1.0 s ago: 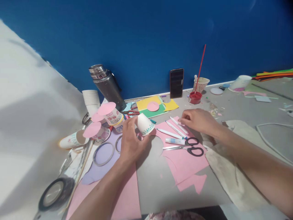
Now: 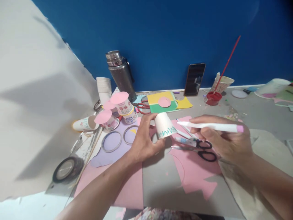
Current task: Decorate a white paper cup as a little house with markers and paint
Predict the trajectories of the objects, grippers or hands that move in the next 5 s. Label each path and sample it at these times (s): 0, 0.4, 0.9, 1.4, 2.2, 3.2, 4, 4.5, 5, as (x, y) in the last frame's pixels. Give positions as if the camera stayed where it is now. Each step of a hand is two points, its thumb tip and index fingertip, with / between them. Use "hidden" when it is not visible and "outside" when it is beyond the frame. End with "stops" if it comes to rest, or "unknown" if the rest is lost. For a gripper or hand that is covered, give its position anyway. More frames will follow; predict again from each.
white paper cup with drawn grass and windows: (164, 126) (166, 128) (167, 130) (167, 132) (168, 133) (168, 137) (169, 141) stops
white marker with pink end: hidden hidden (198, 136) (194, 139) (192, 142) (189, 147) stops
left hand: (165, 138)/(160, 116) (171, 140)/(163, 118) (174, 143)/(165, 120) (174, 145)/(166, 123) (172, 147)/(167, 125) (174, 150)/(169, 127) (177, 154)/(171, 131) (181, 158)/(172, 132) (178, 155)/(173, 134)
right hand: (197, 130)/(189, 126) (190, 138)/(188, 138) (188, 137)/(186, 140) (188, 137)/(187, 141) (189, 138)/(187, 143) (187, 140)/(186, 146) (185, 144)/(186, 151) (186, 142)/(187, 149) (184, 145)/(184, 151)

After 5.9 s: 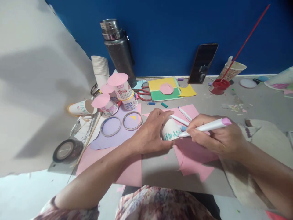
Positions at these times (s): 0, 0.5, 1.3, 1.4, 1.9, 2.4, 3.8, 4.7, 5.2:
white paper cup with drawn grass and windows: (171, 130) (172, 131) (170, 133) (170, 133) (169, 128) (172, 127) (170, 118) (170, 121) (170, 124)
white marker with pink end: (205, 128) (206, 129) (205, 130) (203, 131) (195, 132) (198, 132) (214, 123) (210, 124) (207, 127)
left hand: (175, 143)/(176, 114) (174, 144)/(177, 116) (176, 143)/(175, 115) (175, 143)/(175, 115) (181, 142)/(170, 106) (180, 141)/(169, 103) (178, 131)/(170, 106) (176, 133)/(170, 111) (176, 137)/(171, 113)
right hand: (188, 130)/(191, 138) (189, 131)/(191, 139) (187, 132)/(189, 140) (187, 133)/(188, 140) (183, 132)/(181, 131) (188, 130)/(183, 133) (195, 123)/(194, 128) (192, 125)/(192, 130) (189, 128)/(190, 133)

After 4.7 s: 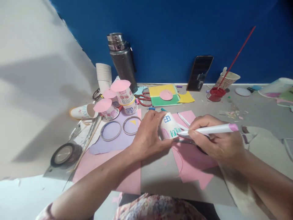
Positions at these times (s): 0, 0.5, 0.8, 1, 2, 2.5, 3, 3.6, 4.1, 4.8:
white paper cup with drawn grass and windows: (169, 126) (170, 129) (170, 129) (170, 129) (172, 124) (174, 122) (176, 123) (177, 129) (174, 122) (173, 122)
white marker with pink end: (208, 130) (205, 133) (201, 136) (205, 133) (216, 119) (224, 119) (203, 118) (193, 122) (227, 121) (226, 127)
left hand: (175, 138)/(170, 116) (176, 142)/(171, 118) (177, 142)/(171, 119) (176, 142)/(171, 118) (175, 138)/(169, 114) (174, 136)/(167, 112) (184, 144)/(169, 113) (179, 145)/(176, 114) (174, 139)/(169, 113) (171, 138)/(167, 113)
right hand: (190, 130)/(191, 135) (188, 134)/(189, 138) (186, 136)/(187, 141) (187, 133)/(188, 138) (198, 120)/(199, 126) (205, 118)/(207, 125) (185, 136)/(188, 104) (179, 141)/(179, 108) (207, 123)/(201, 120) (205, 128)/(202, 131)

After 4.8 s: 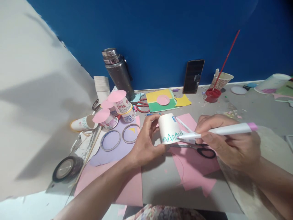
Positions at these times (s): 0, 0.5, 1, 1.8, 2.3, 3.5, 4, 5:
white paper cup with drawn grass and windows: (170, 128) (171, 130) (171, 129) (171, 128) (171, 127) (169, 125) (171, 127) (156, 117)
white marker with pink end: (218, 131) (213, 135) (215, 133) (223, 128) (228, 123) (227, 120) (233, 107) (188, 113)
left hand: (169, 145)/(163, 120) (168, 147)/(165, 121) (171, 146)/(164, 121) (170, 146)/(162, 120) (172, 145)/(162, 120) (175, 140)/(160, 119) (173, 144)/(163, 116) (158, 125)/(152, 111)
right hand: (199, 134)/(196, 137) (195, 138)/(194, 142) (197, 134)/(197, 140) (204, 130)/(203, 136) (209, 123)/(208, 134) (208, 119)/(210, 129) (218, 104)/(212, 114) (189, 119)/(179, 109)

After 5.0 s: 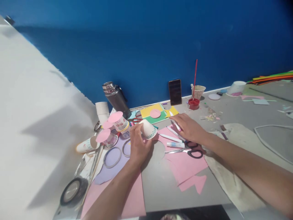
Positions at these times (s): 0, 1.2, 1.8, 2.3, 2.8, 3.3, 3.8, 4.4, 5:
white paper cup with drawn grass and windows: (149, 130) (148, 128) (147, 128) (147, 128) (149, 130) (148, 128) (156, 133) (156, 132) (148, 131)
white marker with pink end: (175, 122) (177, 125) (176, 123) (175, 120) (174, 123) (173, 126) stops
left hand: (152, 136)/(145, 124) (150, 136)/(142, 123) (146, 136)/(142, 123) (149, 137)/(140, 124) (150, 138)/(144, 125) (151, 137)/(142, 124) (156, 145)/(152, 124) (157, 143)/(151, 124) (152, 137)/(145, 123)
right hand: (178, 127)/(168, 119) (172, 125)/(169, 121) (174, 126)/(169, 118) (177, 123)/(172, 120) (175, 124)/(173, 124) (176, 128)/(175, 128) (167, 147)/(164, 118) (167, 141)/(162, 123) (173, 128)/(174, 132)

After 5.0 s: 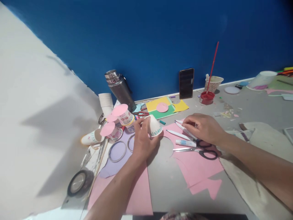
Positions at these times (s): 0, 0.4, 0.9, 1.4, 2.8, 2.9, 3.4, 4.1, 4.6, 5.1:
white paper cup with drawn grass and windows: (155, 126) (160, 129) (160, 128) (159, 128) (160, 127) (160, 126) (159, 128) (161, 132) stops
white marker with pink end: (180, 122) (180, 122) (187, 124) stops
long red paintbrush: (212, 68) (212, 68) (212, 68) (209, 71) (243, 72) (256, 68) (215, 90) (206, 101) (208, 97) (204, 99)
left hand: (159, 133)/(152, 117) (156, 139)/(163, 122) (153, 135)/(161, 122) (153, 135)/(159, 121) (154, 133)/(160, 120) (154, 133)/(159, 120) (159, 137)/(154, 119) (169, 143)/(159, 120) (166, 144)/(158, 121) (165, 149)/(156, 121)
right hand: (184, 124)/(184, 129) (184, 123)/(184, 127) (212, 79)/(209, 89) (208, 65)/(211, 69) (224, 79)/(222, 84) (233, 72)/(229, 79) (203, 88)/(199, 95) (186, 108)/(186, 112) (188, 103)/(190, 106) (187, 105)/(190, 107)

